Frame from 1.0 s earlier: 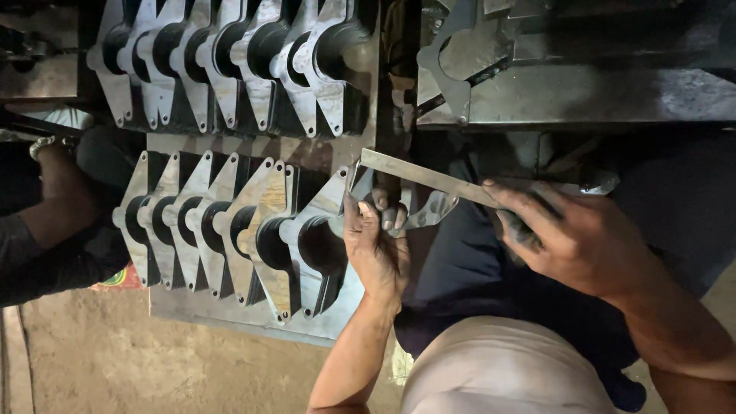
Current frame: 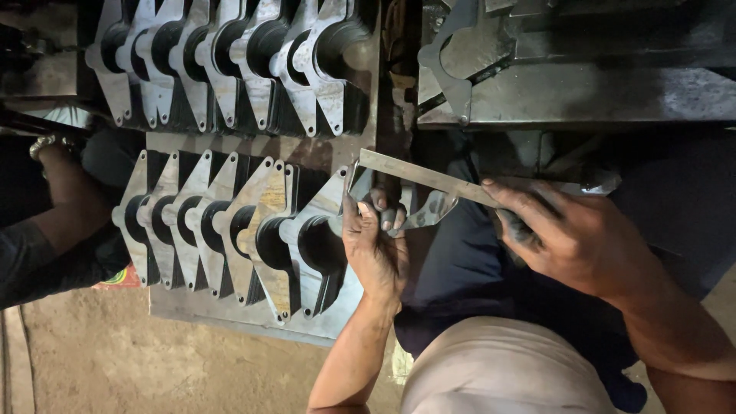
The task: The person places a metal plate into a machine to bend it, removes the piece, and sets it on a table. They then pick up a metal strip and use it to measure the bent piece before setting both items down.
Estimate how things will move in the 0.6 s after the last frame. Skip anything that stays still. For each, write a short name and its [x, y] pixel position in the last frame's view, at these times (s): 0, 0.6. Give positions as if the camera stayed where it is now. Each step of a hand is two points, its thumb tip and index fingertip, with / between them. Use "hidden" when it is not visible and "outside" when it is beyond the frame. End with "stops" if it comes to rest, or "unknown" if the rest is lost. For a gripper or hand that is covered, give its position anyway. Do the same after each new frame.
bent Y-shaped metal plate: [397, 205] [385, 214]
flat steel ruler strip: [443, 182] [517, 117]
left hand: [364, 203]/[355, 171] [343, 214]/[334, 183]
right hand: [499, 230]/[498, 191] [554, 187]/[568, 168]

